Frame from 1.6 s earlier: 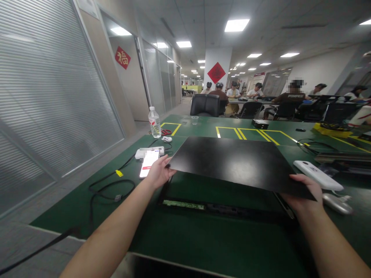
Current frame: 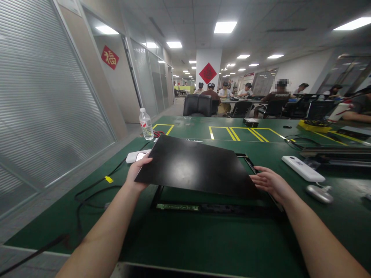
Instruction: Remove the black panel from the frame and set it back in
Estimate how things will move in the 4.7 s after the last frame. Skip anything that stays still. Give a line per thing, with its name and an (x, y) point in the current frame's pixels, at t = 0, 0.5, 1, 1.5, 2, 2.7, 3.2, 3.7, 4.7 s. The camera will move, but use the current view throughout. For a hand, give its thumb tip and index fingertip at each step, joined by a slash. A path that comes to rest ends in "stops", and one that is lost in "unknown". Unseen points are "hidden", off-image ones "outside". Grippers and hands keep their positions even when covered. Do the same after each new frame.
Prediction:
thin black rectangular panel: (195, 165) (201, 166) (202, 167) (204, 167) (205, 168) (208, 170) (210, 171) stops
left hand: (154, 161)/(157, 152) (160, 163)/(162, 154) (163, 164)/(163, 155) (165, 164)/(165, 155) (166, 164)/(167, 155) (170, 167)/(170, 157) (172, 168)/(172, 160) (172, 170)/(173, 161) (173, 172)/(172, 161)
right hand: (256, 175)/(253, 168) (258, 174)/(258, 170) (261, 171)/(260, 171) (264, 170)/(261, 171) (265, 169)/(263, 171) (269, 169)/(266, 171) (268, 170)/(267, 173) (265, 172)/(265, 177) (264, 176)/(265, 180)

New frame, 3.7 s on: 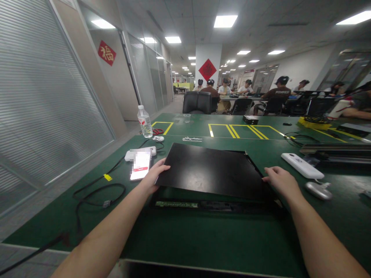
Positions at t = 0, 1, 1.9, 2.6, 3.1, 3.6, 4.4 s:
left hand: (171, 167)/(172, 158) (172, 170)/(171, 159) (173, 170)/(172, 159) (171, 166)/(170, 159) (171, 171)/(170, 166) (171, 175)/(170, 171) (169, 174)/(171, 170)

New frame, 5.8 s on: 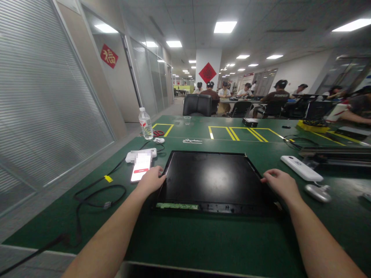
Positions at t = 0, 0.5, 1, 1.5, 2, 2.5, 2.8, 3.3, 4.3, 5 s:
thin black rectangular panel: (209, 176) (208, 176) (208, 175) (208, 172) (207, 171) (208, 171) (208, 172) (208, 173) (208, 169) (211, 164)
left hand: (164, 176)/(163, 172) (163, 174)/(162, 180) (162, 173)/(160, 177) (167, 165)/(159, 168) (168, 164)/(161, 166) (170, 164)/(164, 161) (173, 171)/(168, 161) (173, 171)/(171, 164) (175, 169)/(171, 160) (175, 167)/(171, 155)
right hand: (266, 175)/(264, 177) (265, 181)/(263, 178) (266, 183)/(261, 178) (267, 183)/(261, 178) (266, 182)/(261, 179) (265, 182)/(259, 177) (265, 183)/(259, 177) (266, 183)/(259, 177) (263, 180)/(258, 176) unknown

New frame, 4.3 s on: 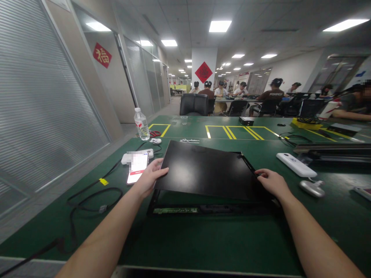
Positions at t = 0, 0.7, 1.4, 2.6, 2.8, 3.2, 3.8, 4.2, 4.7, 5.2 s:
thin black rectangular panel: (205, 169) (208, 164) (213, 158) (260, 153) (273, 153) (280, 155) (290, 157) (285, 156) (285, 156) (264, 149)
left hand: (172, 170)/(168, 160) (171, 168)/(168, 156) (163, 163)/(163, 155) (171, 176)/(172, 172) (172, 177)/(173, 174) (172, 179)/(174, 175) (173, 180)/(174, 177) (173, 181)/(175, 178) (173, 180)/(175, 177) (169, 172)/(170, 168)

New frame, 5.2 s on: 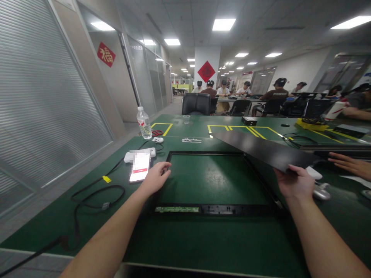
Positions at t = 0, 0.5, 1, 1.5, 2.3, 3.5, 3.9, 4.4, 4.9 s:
thin black rectangular panel: (268, 150) (232, 154) (216, 161) (204, 162) (203, 164) (205, 171) (207, 173) (208, 175) (208, 176)
left hand: (171, 170)/(172, 167) (162, 158)/(167, 158) (165, 164)/(169, 156) (157, 161)/(160, 152) (164, 163)/(165, 155) (167, 174)/(165, 165) (171, 177)/(168, 168) (173, 180)/(171, 171) (172, 180)/(172, 170)
right hand: (288, 167)/(294, 160) (288, 169)/(283, 157) (274, 168)/(262, 155) (263, 172)/(251, 167) (262, 171)/(258, 163) (263, 170)/(262, 169) (265, 172)/(265, 170) (265, 173)/(265, 173) (264, 175)/(262, 175)

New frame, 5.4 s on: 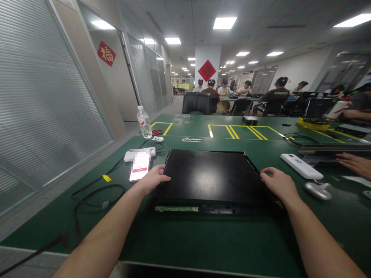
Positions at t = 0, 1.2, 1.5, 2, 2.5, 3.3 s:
left hand: (172, 180)/(171, 168) (167, 170)/(169, 166) stops

